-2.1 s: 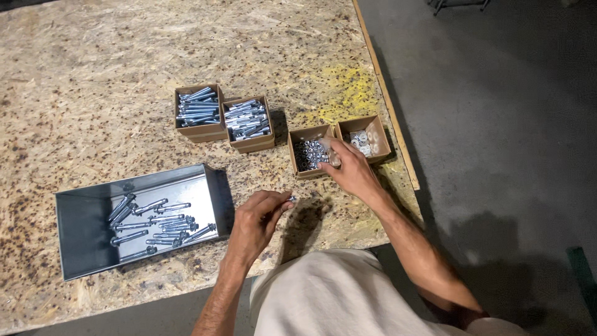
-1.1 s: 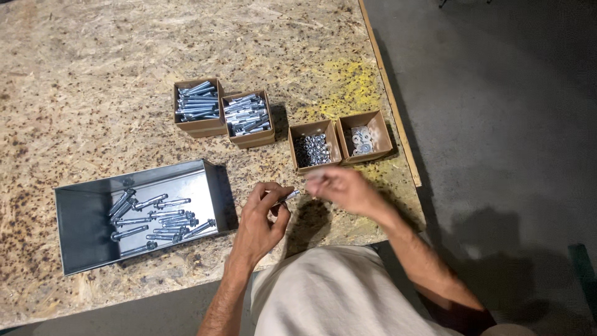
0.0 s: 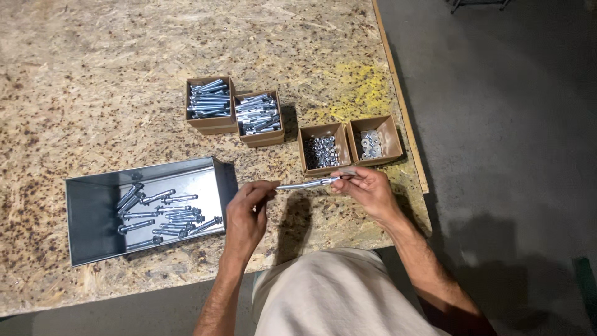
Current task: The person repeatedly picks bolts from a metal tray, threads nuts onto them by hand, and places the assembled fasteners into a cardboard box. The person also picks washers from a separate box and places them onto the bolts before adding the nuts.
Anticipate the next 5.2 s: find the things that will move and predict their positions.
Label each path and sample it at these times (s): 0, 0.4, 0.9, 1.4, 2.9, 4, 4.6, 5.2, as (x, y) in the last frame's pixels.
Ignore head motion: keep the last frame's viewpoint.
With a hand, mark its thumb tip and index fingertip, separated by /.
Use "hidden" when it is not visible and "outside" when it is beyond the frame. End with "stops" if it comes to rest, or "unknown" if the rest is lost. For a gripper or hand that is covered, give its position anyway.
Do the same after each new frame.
steel anchor bolt: (292, 187) (199, 99) (203, 87) (204, 86) hidden hidden hidden hidden
steel anchor sleeve: (324, 182) (326, 172) (330, 173) (292, 116) (251, 97) hidden hidden hidden
steel anchor bolt: (181, 199) (181, 199) (181, 199) (181, 199) (181, 199) (176, 174) (297, 184) (299, 188)
steel anchor sleeve: (184, 198) (184, 198) (184, 198) (184, 198) (184, 198) (176, 174) (297, 184) (296, 189)
left hand: (268, 194)/(278, 184) (178, 113)/(187, 106) (186, 87)/(191, 83) (199, 122)/(203, 105) (235, 202)/(240, 188) (189, 175)/(186, 168) (291, 192)/(290, 174) (304, 193)/(308, 183)
right hand: (337, 183)/(335, 172) (345, 174)/(342, 164) (348, 174)/(344, 166) (306, 123)/(313, 111) (252, 91)/(256, 87) (332, 190)/(326, 186) (319, 187)/(317, 175) (315, 195)/(316, 173)

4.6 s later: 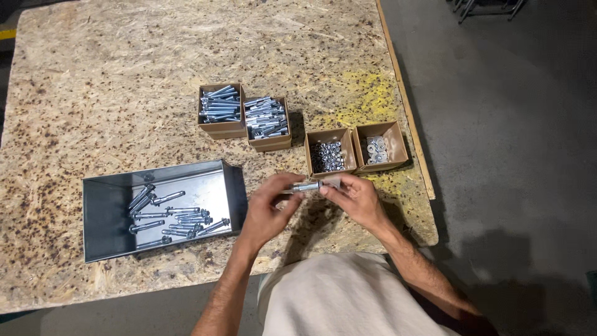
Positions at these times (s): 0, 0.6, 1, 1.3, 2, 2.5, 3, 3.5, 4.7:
steel anchor bolt: (304, 188) (306, 191) (307, 192) (308, 192) (300, 191) (300, 192) (286, 191) (297, 191) (268, 158)
steel anchor sleeve: (304, 188) (303, 192) (304, 193) (305, 193) (297, 192) (297, 193) (285, 192) (299, 190) (347, 145)
small steel hex nut: (323, 186) (318, 191) (318, 191) (317, 191) (342, 152) hidden hidden hidden hidden
small steel washer: (319, 187) (314, 191) (315, 191) (315, 191) (307, 189) (308, 191) (394, 134) hidden hidden
left hand: (298, 194)/(297, 178) (310, 196)/(315, 186) (309, 198)/(314, 188) (310, 198)/(314, 187) (303, 195)/(307, 185) (304, 200)/(306, 187) (293, 198)/(291, 186) (303, 195)/(302, 176) (248, 162)/(247, 153)
right hand: (325, 190)/(324, 179) (321, 198)/(323, 177) (324, 190)/(319, 190) (320, 193)/(317, 181) (339, 161)/(346, 148) (316, 197)/(313, 181) (393, 144)/(399, 123) (317, 194)/(311, 177) (367, 148)/(364, 140)

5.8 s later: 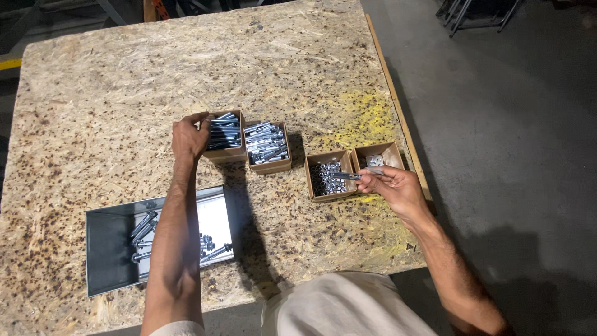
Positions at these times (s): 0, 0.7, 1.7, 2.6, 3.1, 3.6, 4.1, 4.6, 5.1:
steel anchor sleeve: (346, 175) (346, 172) (265, 130) hidden hidden hidden hidden hidden hidden
steel anchor bolt: (171, 229) (171, 229) (171, 229) (166, 219) (164, 215) (282, 218) (309, 239) (311, 236) (308, 231)
steel anchor sleeve: (174, 228) (174, 228) (174, 228) hidden hidden (287, 219) (307, 241) hidden hidden
small steel hex nut: hidden hidden hidden hidden hidden (309, 218) (318, 236) (320, 233) (317, 229)
small steel washer: hidden hidden hidden hidden hidden (306, 218) (316, 238) (318, 235) (314, 230)
left hand: (209, 121)/(209, 116) (206, 130)/(205, 117) (255, 230)/(257, 215) (157, 220)/(163, 212) (169, 220)/(172, 213) (273, 224)/(263, 212) (317, 247)/(317, 233) (313, 243)/(317, 236) (306, 239)/(310, 233)
right hand: (366, 178)/(361, 171) (368, 173)/(363, 170) (269, 130)/(268, 125) (338, 161)/(332, 158) (357, 204)/(349, 199) (317, 229)/(313, 211) (323, 238)/(319, 229) (319, 238)/(317, 223) (323, 233)/(316, 221)

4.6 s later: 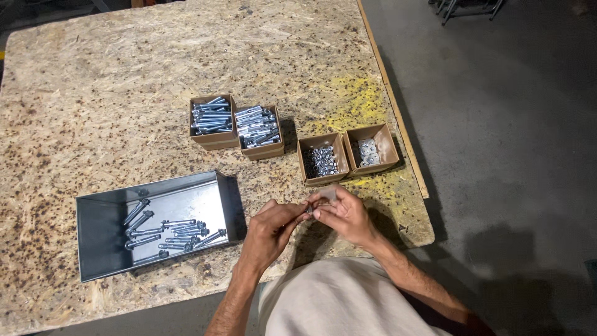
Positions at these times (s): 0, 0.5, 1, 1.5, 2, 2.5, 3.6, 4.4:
steel anchor bolt: (302, 212) (300, 208) (301, 207) (299, 208) (302, 205) (298, 209) (292, 210) (294, 203)
steel anchor sleeve: hidden hidden hidden hidden (301, 206) hidden (290, 211) (301, 201)
small steel washer: (309, 210) (305, 206) (307, 205) (306, 207) (308, 204) (304, 209) (355, 161) hidden
left hand: (305, 218)/(309, 211) (298, 215)/(302, 209) (300, 213)/(304, 208) (298, 213)/(303, 207) (304, 212)/(307, 203) (299, 214)/(303, 207) (293, 217)/(294, 206) (291, 212)/(290, 193)
right hand: (310, 215)/(309, 200) (314, 210)/(308, 199) (312, 203)/(303, 197) (311, 204)/(307, 195) (311, 208)/(310, 194) (314, 204)/(310, 198) (350, 169)/(351, 155) (320, 199)/(315, 192)

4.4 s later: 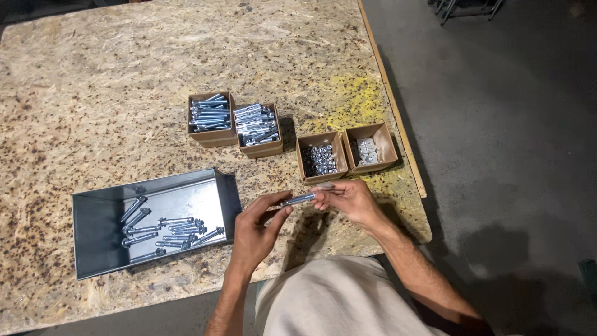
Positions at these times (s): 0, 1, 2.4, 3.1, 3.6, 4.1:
steel anchor bolt: (294, 201) (224, 121) hidden hidden hidden hidden
steel anchor sleeve: (300, 199) (317, 182) (299, 137) (261, 117) hidden hidden
left hand: (290, 210)/(289, 192) (234, 131)/(241, 123) (218, 130)/(218, 114) (235, 209)/(238, 195) (194, 201)/(193, 187) (172, 221)/(174, 221)
right hand: (319, 197)/(314, 190) (336, 181)/(330, 176) (311, 143)/(315, 133) (266, 122)/(265, 114) (279, 97)/(276, 103) (333, 176)/(327, 172)

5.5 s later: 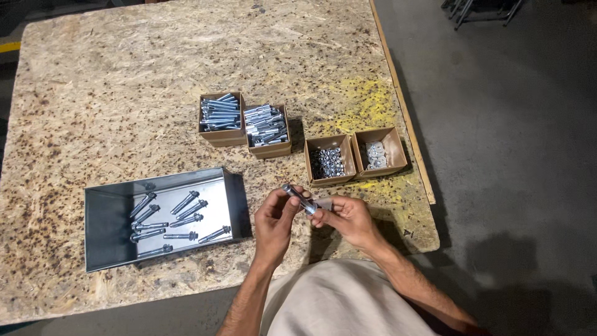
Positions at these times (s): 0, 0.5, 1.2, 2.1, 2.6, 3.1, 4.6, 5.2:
steel anchor bolt with sleeve: (299, 198) (301, 206) (307, 212) (310, 212) (308, 215) (309, 211) (308, 215) (297, 208)
small steel washer: (312, 208) (320, 204) (314, 212) (316, 211) (313, 214) (313, 210) (316, 212) (351, 170)
left hand: (294, 199)/(294, 188) (307, 215)/(300, 200) (317, 225)/(314, 206) (310, 218)/(313, 211) (305, 216)/(312, 210) (307, 220)/(312, 200) (305, 227)/(309, 206) (292, 213)/(300, 202)
right hand: (315, 213)/(314, 203) (326, 204)/(323, 196) (320, 219)/(318, 206) (319, 215)/(322, 190) (318, 212)/(316, 203) (320, 216)/(318, 202) (321, 220)/(319, 200) (355, 174)/(357, 156)

